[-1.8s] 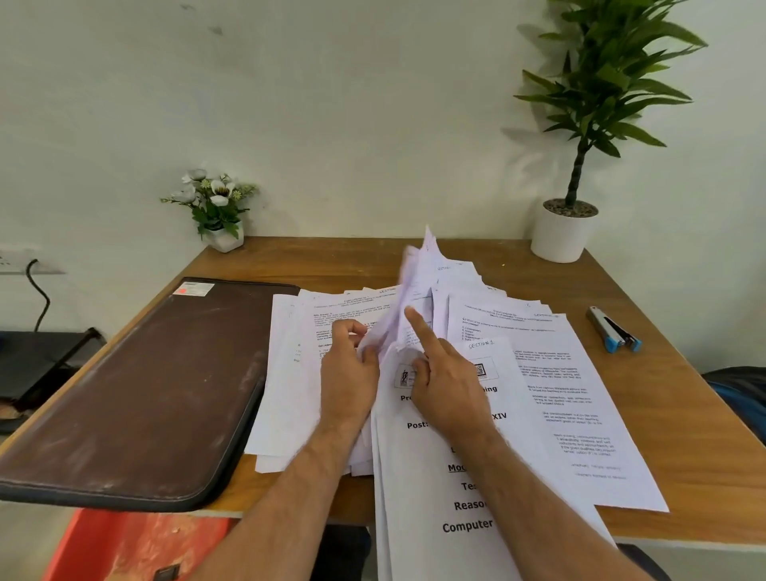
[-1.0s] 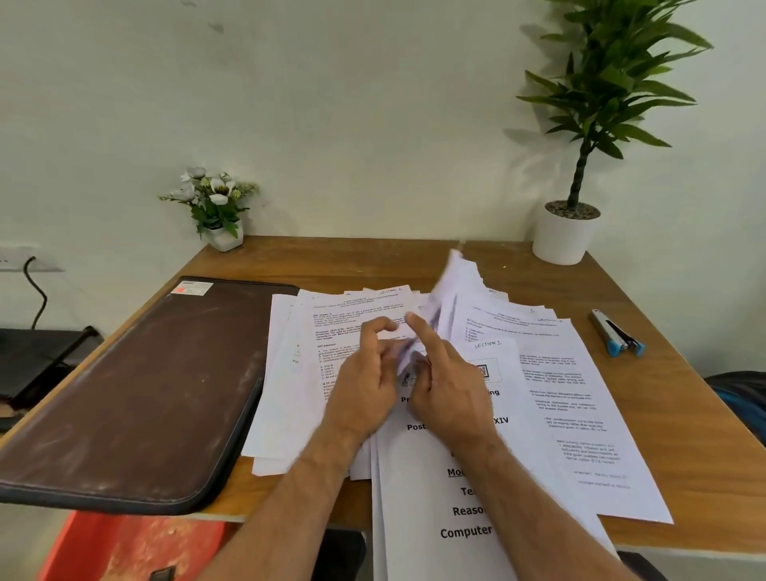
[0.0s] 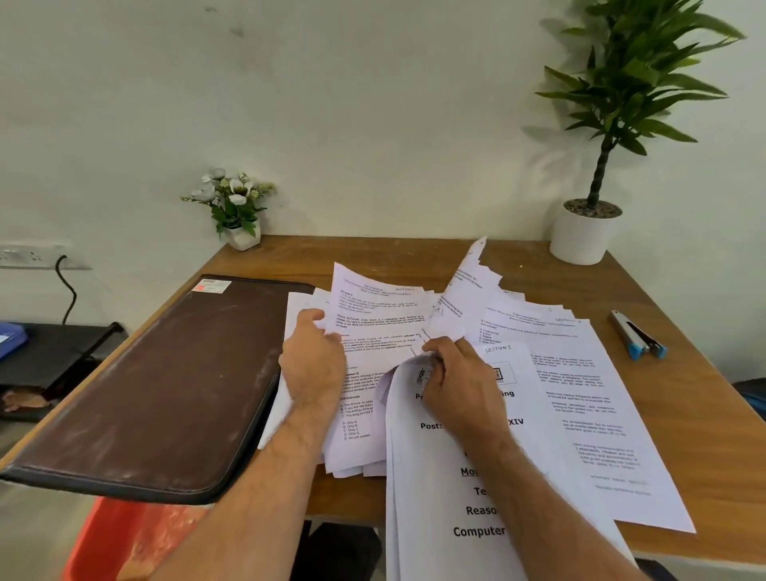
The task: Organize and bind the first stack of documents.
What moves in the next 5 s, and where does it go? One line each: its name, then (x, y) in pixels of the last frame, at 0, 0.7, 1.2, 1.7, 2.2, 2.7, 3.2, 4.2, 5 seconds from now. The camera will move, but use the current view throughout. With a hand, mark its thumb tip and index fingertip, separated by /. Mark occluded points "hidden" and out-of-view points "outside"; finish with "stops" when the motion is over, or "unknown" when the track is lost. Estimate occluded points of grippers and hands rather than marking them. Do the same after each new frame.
stack of papers with bold title page: (475, 470) (476, 476) (471, 468) (472, 469) (479, 464) (478, 461) (478, 465) (467, 456) (468, 456)
fanned pile of printed sheets: (365, 371) (352, 362) (366, 380) (374, 375) (365, 363) (350, 362) (376, 367) (372, 363) (377, 367)
left hand: (327, 331)/(318, 313) (420, 371)/(428, 371) (383, 340)/(405, 326) (388, 333)/(379, 336) (320, 326)/(326, 315) (439, 371)/(443, 355) (385, 351)/(345, 334) (315, 310)/(310, 299) (360, 343)/(368, 332)
right hand: (440, 362)/(428, 347) (427, 367)/(435, 310) (450, 368)/(441, 342) (451, 377)/(441, 353) (458, 382)/(449, 355) (437, 367)/(476, 308) (443, 379)/(447, 359) (445, 380)/(446, 358) (446, 374)/(442, 353)

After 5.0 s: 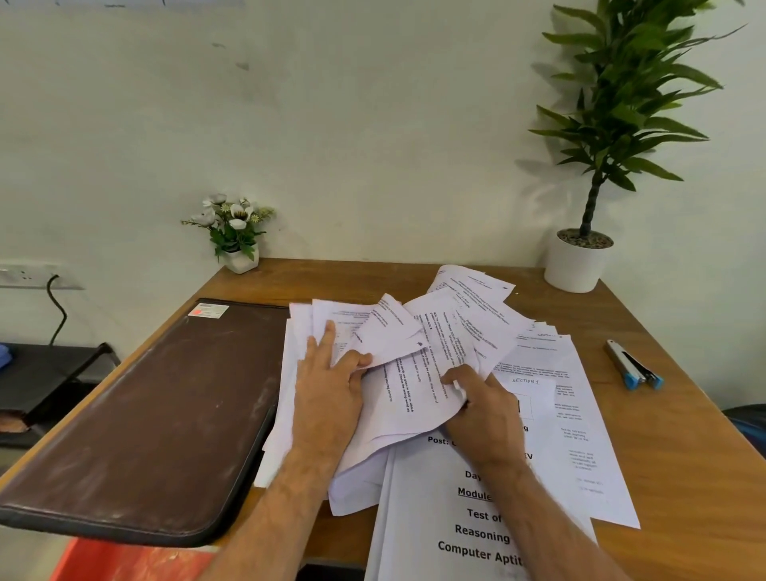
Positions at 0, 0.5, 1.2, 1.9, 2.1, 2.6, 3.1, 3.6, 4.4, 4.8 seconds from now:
printed question sheet: hidden hidden hidden hidden hidden hidden (364, 342) (363, 357) (373, 346) (381, 332)
left hand: (359, 370)/(367, 359) (374, 381)/(385, 377) (397, 395)/(407, 393) (340, 365)/(300, 337) (336, 359)/(312, 339) (390, 368)/(384, 368) (415, 384)/(431, 395) (357, 359)/(320, 337) (341, 344)/(339, 348) (362, 348)/(351, 344)
right hand: (446, 403)/(442, 381) (448, 399)/(447, 369) (434, 408)/(442, 356) (440, 411)/(444, 373) (440, 411)/(444, 373) (437, 398)/(445, 355) (444, 406)/(451, 372) (446, 407)/(444, 378) (446, 416)/(440, 389) (444, 410)/(440, 386)

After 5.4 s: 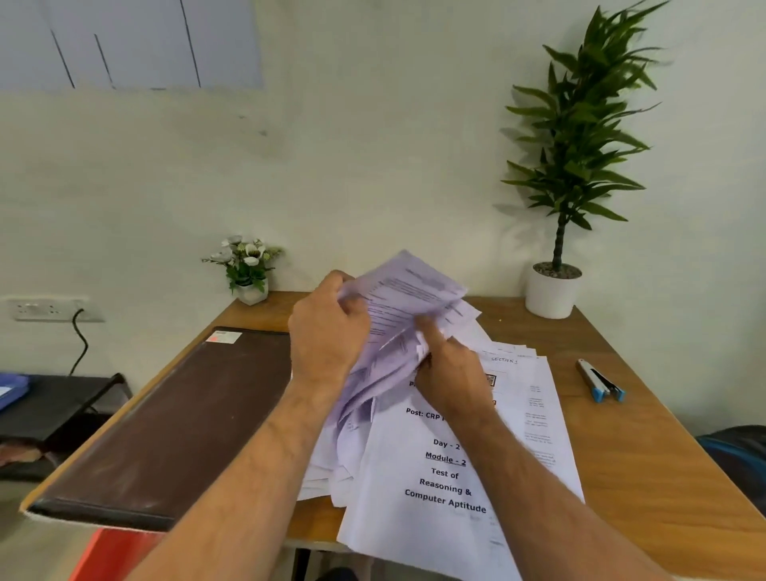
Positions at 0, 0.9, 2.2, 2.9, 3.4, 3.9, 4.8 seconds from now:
stack of papers with bold title page: (445, 461) (438, 350) (500, 517) (502, 509) (500, 523) (502, 526) (496, 515)
printed question sheet: (389, 311) (384, 194) hidden hidden hidden hidden hidden
left hand: (347, 295)/(350, 292) (390, 222)/(387, 181) (421, 406)/(419, 377) (420, 409)/(420, 388) (430, 415)/(433, 396) (421, 376)/(435, 398) (449, 389)/(422, 355)
right hand: (428, 359)/(413, 316) (443, 191)/(436, 174) (435, 397)/(426, 389) (433, 392)/(429, 375) (447, 402)/(442, 391) (456, 408)/(451, 412) (469, 413)/(455, 408)

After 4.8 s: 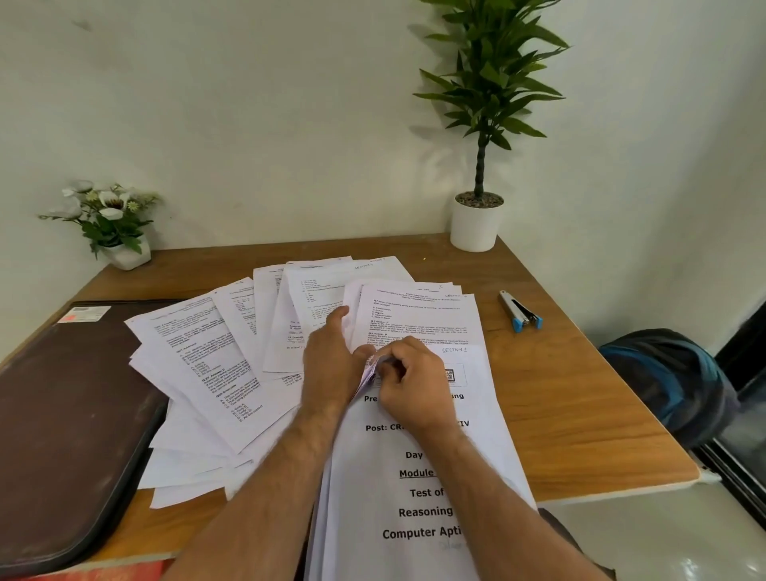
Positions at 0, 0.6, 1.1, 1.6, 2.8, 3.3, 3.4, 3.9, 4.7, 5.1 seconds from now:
stack of papers with bold title page: (421, 470) (423, 472) (423, 471) (422, 470) (421, 472) (426, 469) (425, 470) (425, 473) (437, 463) (427, 445)
pile of printed text pages: (421, 326) (418, 305) (430, 318) (432, 313) (453, 320) (463, 316) (463, 317) (459, 315) (452, 311) (457, 309)
printed sheet with bold paragraphs: hidden hidden hidden hidden (403, 290) (395, 311) (395, 310) (393, 311) (382, 311) (368, 291)
left hand: (373, 344)/(342, 311) (366, 333)/(364, 334) (384, 356)/(399, 341) (347, 326)/(356, 324) (363, 331)/(370, 330) (343, 311)/(357, 316) (359, 316)/(359, 315) (370, 316)/(341, 304) (364, 320)/(345, 316) (326, 311)/(329, 312)
right hand: (391, 368)/(375, 366) (394, 370)/(380, 355) (397, 363)/(385, 325) (396, 352)/(392, 305) (396, 356)/(399, 309) (404, 354)/(392, 337) (406, 354)/(393, 339) (406, 360)/(390, 344) (407, 357)/(393, 344) (413, 330)/(403, 291)

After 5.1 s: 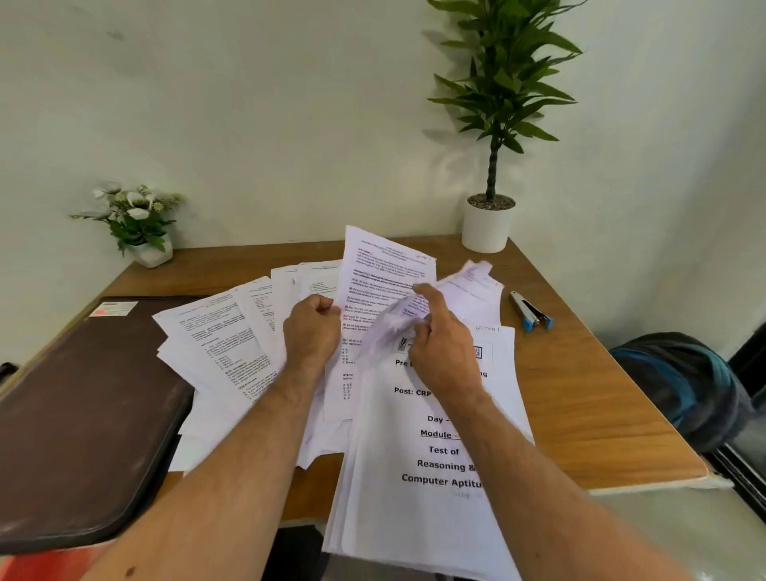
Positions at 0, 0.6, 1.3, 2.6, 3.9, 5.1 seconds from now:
stack of papers with bold title page: (436, 438) (381, 376) (339, 336) (436, 424) (432, 413) (439, 441)
pile of printed text pages: (469, 305) (500, 366) stops
printed sheet with bold paragraphs: (377, 287) (347, 229) hidden hidden hidden hidden
left hand: (336, 306)/(339, 308) (295, 300)/(310, 252) (294, 248)/(309, 217) (364, 334)/(366, 312) (358, 351)/(366, 335) (375, 360)/(385, 334)
right hand: (422, 326)/(412, 288) (380, 256)/(366, 247) (339, 227)/(328, 223) (398, 311)/(404, 279) (455, 318)/(465, 305) (403, 341)/(389, 315)

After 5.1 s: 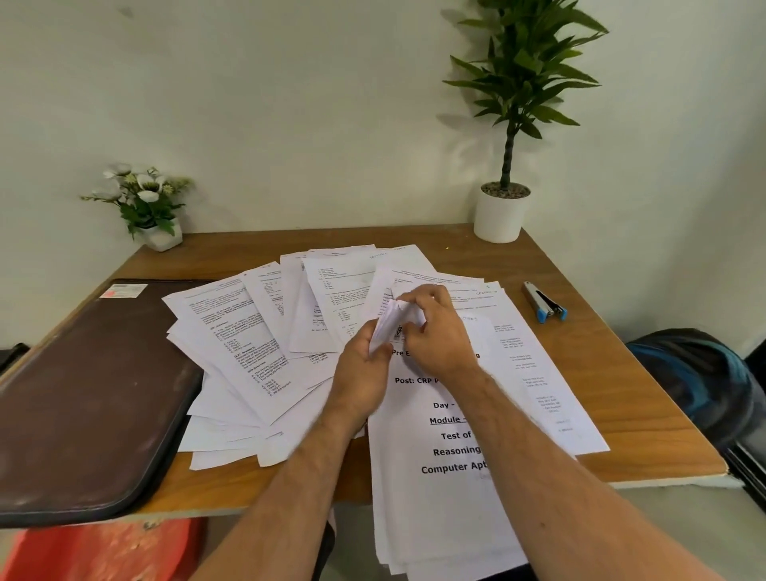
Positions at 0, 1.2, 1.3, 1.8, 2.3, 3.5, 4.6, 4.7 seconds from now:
stack of papers with bold title page: (445, 425) (410, 391) (412, 392) (411, 390) (408, 385) (363, 290) (392, 419) (392, 421)
sheet with circle diagram: hidden (365, 276) (365, 276) (362, 278) (340, 255) (259, 58) hidden hidden
left hand: (384, 344)/(395, 320) (347, 308)/(363, 300) (348, 311)/(366, 307) (347, 269)/(317, 261) (300, 262)/(304, 261) (271, 139)/(284, 99) (336, 338)/(343, 325) (338, 335)/(345, 329)
right hand: (413, 327)/(399, 301) (403, 303)/(416, 252) (403, 305)/(404, 261) (397, 306)/(386, 302) (406, 300)/(396, 296) (329, 117)/outside (354, 332)/(355, 285) (357, 334)/(355, 286)

